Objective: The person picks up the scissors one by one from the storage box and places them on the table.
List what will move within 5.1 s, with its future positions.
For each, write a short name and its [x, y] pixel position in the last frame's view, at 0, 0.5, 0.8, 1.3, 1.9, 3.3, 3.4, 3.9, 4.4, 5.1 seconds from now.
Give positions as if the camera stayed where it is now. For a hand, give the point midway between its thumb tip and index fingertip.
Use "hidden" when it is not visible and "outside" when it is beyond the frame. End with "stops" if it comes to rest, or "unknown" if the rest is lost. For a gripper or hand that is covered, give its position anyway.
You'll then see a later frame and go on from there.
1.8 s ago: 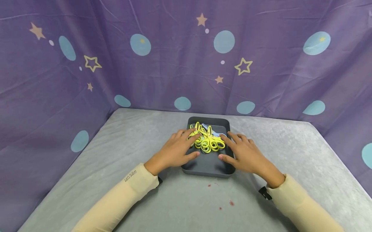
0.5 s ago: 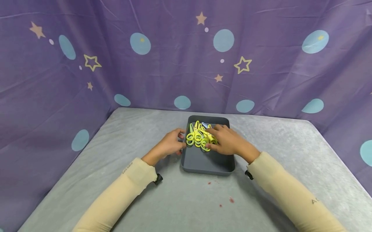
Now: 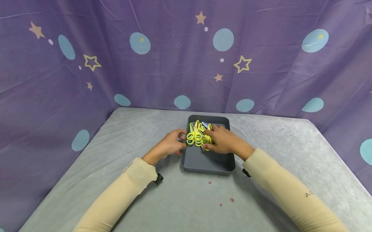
yellow craft scissors: [210, 134] [209, 134] [209, 134] [211, 129] [218, 121] [238, 130] [238, 130] [239, 132] stops
right hand: [198, 141] [199, 143] [201, 143] [203, 141] [211, 133] [232, 139] [232, 139] [233, 139] [229, 130] [214, 134]

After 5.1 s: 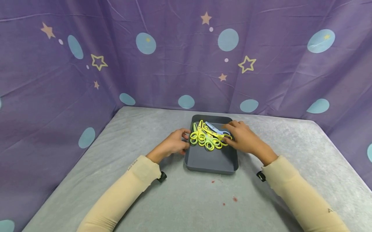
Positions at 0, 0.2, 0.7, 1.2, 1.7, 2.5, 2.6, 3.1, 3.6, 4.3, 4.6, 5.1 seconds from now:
light green craft scissors: [209, 140] [209, 140] [209, 140] [208, 140] [208, 139] [210, 139] [211, 137] [216, 130] [229, 125] [249, 125] [255, 127] [258, 130]
right hand: [217, 134] [212, 137] [202, 145] [200, 149] [201, 149] [206, 150] [207, 149] [211, 143] [223, 136] [240, 135] [246, 136] [250, 140]

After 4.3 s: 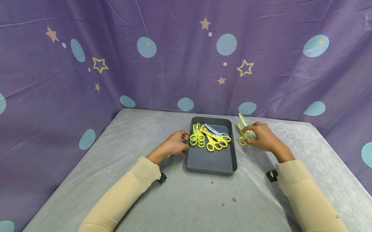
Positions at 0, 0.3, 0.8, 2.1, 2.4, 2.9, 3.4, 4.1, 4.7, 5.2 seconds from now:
light green craft scissors: [247, 127] [253, 129] [256, 132] [256, 134] [257, 137] stops
right hand: [239, 136] [244, 138] [248, 142] [248, 140] [244, 136] [233, 132] [220, 133] [208, 137] [207, 145] [206, 146]

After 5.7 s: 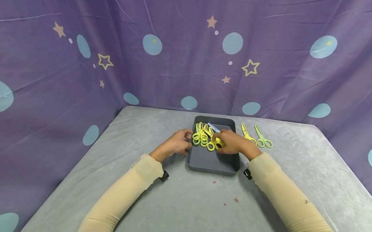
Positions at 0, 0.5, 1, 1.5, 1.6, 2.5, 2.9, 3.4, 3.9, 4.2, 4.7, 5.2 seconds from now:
yellow scissors with blue trim: [216, 138] [216, 138] [217, 138] [219, 134] [219, 134] [235, 128] [246, 127] [257, 127] [271, 128] [275, 130] [277, 134] [276, 136]
right hand: [211, 147] [211, 148] [213, 148] [214, 144] [215, 143] [231, 138] [239, 137] [250, 136] [263, 137] [266, 138] [269, 142] [268, 144]

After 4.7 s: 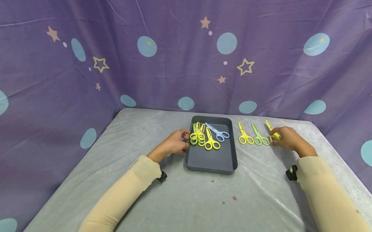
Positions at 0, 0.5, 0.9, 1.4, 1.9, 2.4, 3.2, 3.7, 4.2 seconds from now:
right hand: [265, 140] [265, 142] [265, 143] [262, 138] [250, 133] [236, 133] [217, 135] [208, 138] [202, 144]

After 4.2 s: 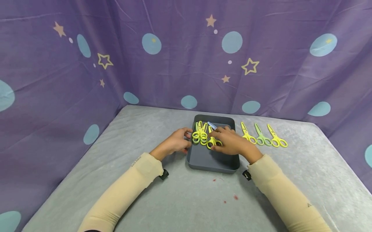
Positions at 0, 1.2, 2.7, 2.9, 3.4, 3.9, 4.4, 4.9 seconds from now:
yellow scissors with black trim: [213, 139] [212, 139] [213, 140] [213, 140] [214, 140] [215, 140] [214, 139] [218, 132]
right hand: [205, 143] [204, 146] [208, 150] [209, 150] [210, 150] [210, 150] [211, 150] [215, 144]

